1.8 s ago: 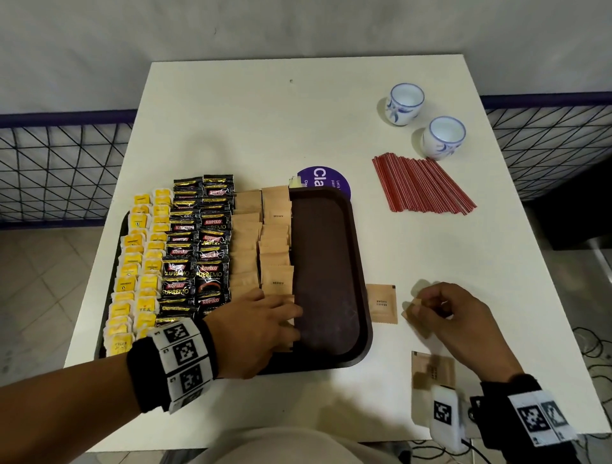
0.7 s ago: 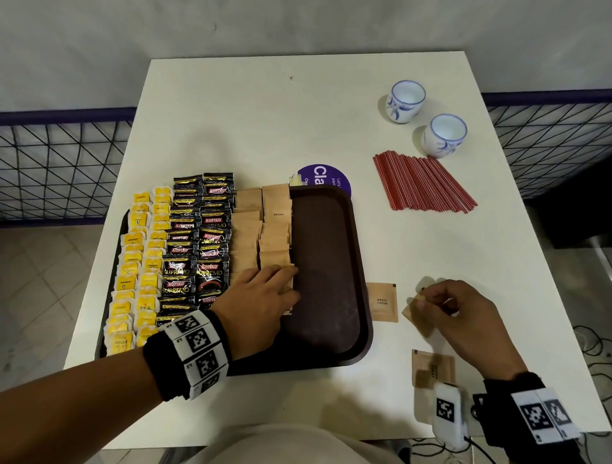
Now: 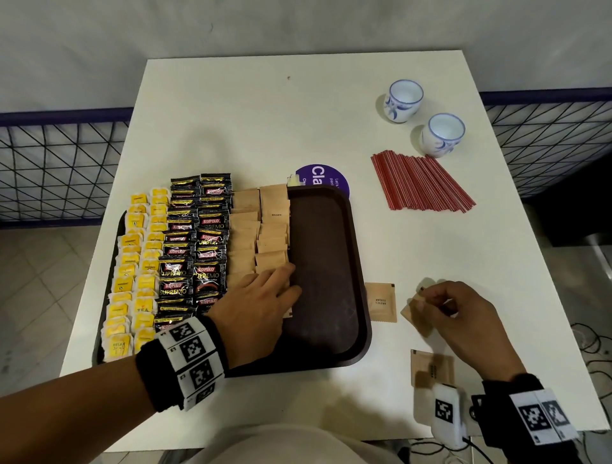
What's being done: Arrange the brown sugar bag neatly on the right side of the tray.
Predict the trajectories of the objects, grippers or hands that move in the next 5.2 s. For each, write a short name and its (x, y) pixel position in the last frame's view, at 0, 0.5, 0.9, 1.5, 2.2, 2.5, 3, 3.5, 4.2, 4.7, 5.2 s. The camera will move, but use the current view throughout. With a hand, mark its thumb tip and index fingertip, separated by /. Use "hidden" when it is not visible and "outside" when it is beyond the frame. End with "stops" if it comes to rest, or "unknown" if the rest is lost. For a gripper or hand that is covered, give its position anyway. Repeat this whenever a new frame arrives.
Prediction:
brown sugar packet: (418, 315) (417, 315) (418, 315) (424, 307) (424, 307) (425, 306) (405, 299) (311, 316) (278, 340) stops
brown sugar packet: (431, 369) (431, 369) (431, 369) (431, 369) (431, 369) (431, 369) (431, 369) (431, 369) (417, 368) (348, 341) (326, 325)
left hand: (273, 333)/(291, 301) (276, 343)/(292, 316) (270, 360)/(285, 330) (272, 352)/(285, 334) (299, 337)/(311, 315) (325, 333)/(337, 310) (374, 300)/(380, 277) (293, 298)/(314, 282) (278, 311)/(298, 304) (280, 306)/(303, 299) (317, 319)/(329, 307)
right hand: (420, 304)/(424, 301) (423, 306)/(425, 300) (423, 305)/(424, 302) (294, 237)/(295, 225) (425, 307)/(440, 284) (422, 327)/(428, 299) (409, 294)/(407, 292) (418, 364)/(429, 341) (428, 372)/(428, 369) (364, 341)/(370, 344) (334, 325)/(339, 325)

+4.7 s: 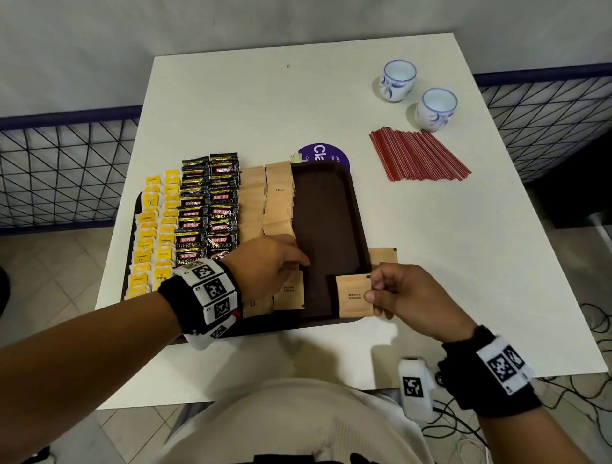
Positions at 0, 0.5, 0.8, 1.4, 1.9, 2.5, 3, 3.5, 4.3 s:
brown sugar packet: (355, 296) (333, 280) (333, 266) (297, 287) (288, 295) hidden hidden hidden hidden
brown sugar packet: (258, 306) (258, 306) (258, 306) (258, 306) (258, 306) (250, 298) (240, 300) stops
left hand: (290, 268)/(310, 262) (324, 274)/(335, 263) (314, 269)/(317, 254) (292, 279)/(296, 272) (272, 281)/(271, 280) (229, 318)/(238, 292) (223, 321)/(224, 292) (223, 313)/(225, 301) (220, 306)/(224, 309)
right hand: (369, 295)/(375, 295) (341, 280)/(345, 278) (340, 270)/(344, 264) (308, 282)/(305, 260) (328, 279)/(331, 269) (260, 304)/(260, 282) (256, 309)/(248, 279) (250, 315)/(248, 286) (248, 312)/(246, 290)

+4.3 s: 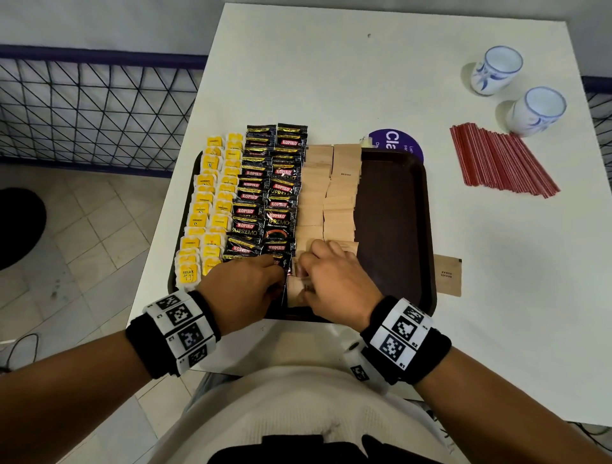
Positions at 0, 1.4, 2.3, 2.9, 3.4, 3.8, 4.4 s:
left hand: (275, 288)/(275, 290) (286, 285)/(288, 283) (303, 262)/(317, 271) (323, 259)/(330, 247) (320, 252)/(326, 257) (323, 249)/(330, 255) (328, 232)/(330, 235)
right hand: (299, 298)/(300, 275) (327, 278)/(317, 257) (344, 286)/(336, 247) (349, 292)/(345, 259) (357, 289)/(346, 260) (359, 288)/(351, 268) (449, 266)/(454, 234)

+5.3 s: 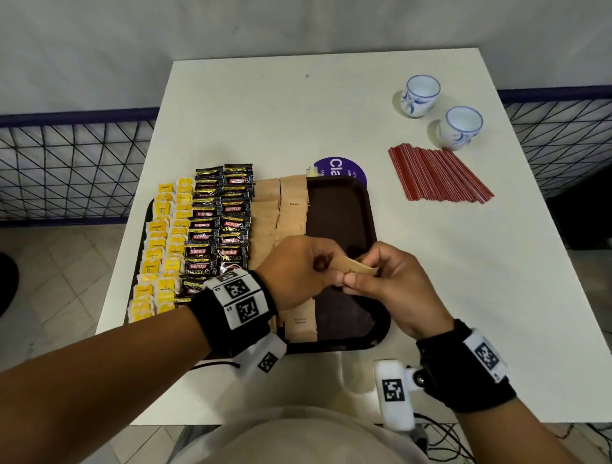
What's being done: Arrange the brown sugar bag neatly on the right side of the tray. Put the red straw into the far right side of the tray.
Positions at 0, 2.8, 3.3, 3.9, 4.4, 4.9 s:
bunch of red straws: (438, 174) hidden hidden (421, 185) hidden hidden

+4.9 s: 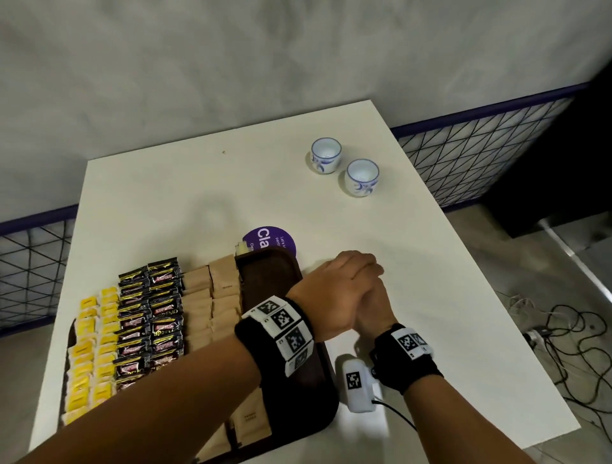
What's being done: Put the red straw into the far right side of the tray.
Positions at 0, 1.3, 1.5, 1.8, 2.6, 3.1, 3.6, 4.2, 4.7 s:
bunch of red straws: hidden hidden hidden (350, 278) (342, 276) (337, 275) (327, 270) (303, 277) (282, 278)
left hand: (357, 294)/(379, 271) (368, 293)/(376, 268) (370, 293)/(374, 271) (348, 283)/(376, 259) (311, 289)/(350, 272) (321, 270)/(359, 265) (340, 279)/(341, 266) (312, 275)/(310, 251) (53, 369)/(45, 382)
right hand: (335, 292)/(336, 292) (333, 282)/(328, 275) (333, 283)/(330, 278) (322, 286)/(332, 289) (318, 288)/(323, 283) (310, 291)/(323, 286) (306, 291)/(316, 295) (291, 287)/(294, 289) (275, 289)/(286, 284)

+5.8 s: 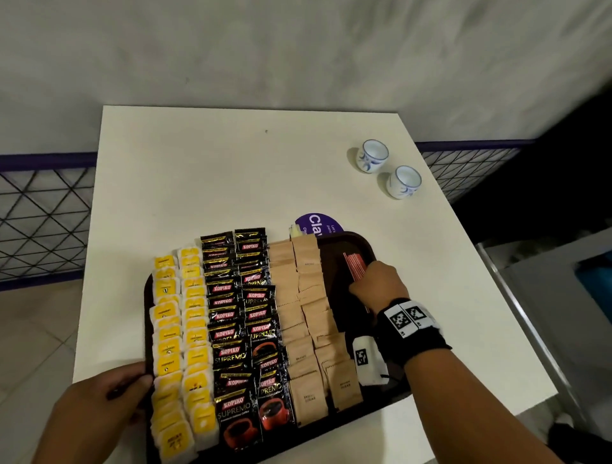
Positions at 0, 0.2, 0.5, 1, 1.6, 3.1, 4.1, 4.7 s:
bunch of red straws: (359, 274) (368, 270) (372, 264) (371, 266) (368, 272) (374, 270) stops
left hand: (149, 384)/(156, 374) (165, 371)/(176, 363) (169, 364)/(178, 355) (166, 365)/(177, 348) (167, 363)/(180, 348) (160, 374)/(172, 359) (163, 400)/(180, 379) (164, 397)/(177, 380)
right hand: (355, 285)/(365, 278) (365, 281)/(374, 274) (367, 268)/(374, 262) (368, 268)/(374, 261) (353, 270)/(377, 259) (383, 274)/(402, 262) (368, 350)/(362, 350) (348, 282)/(348, 293)

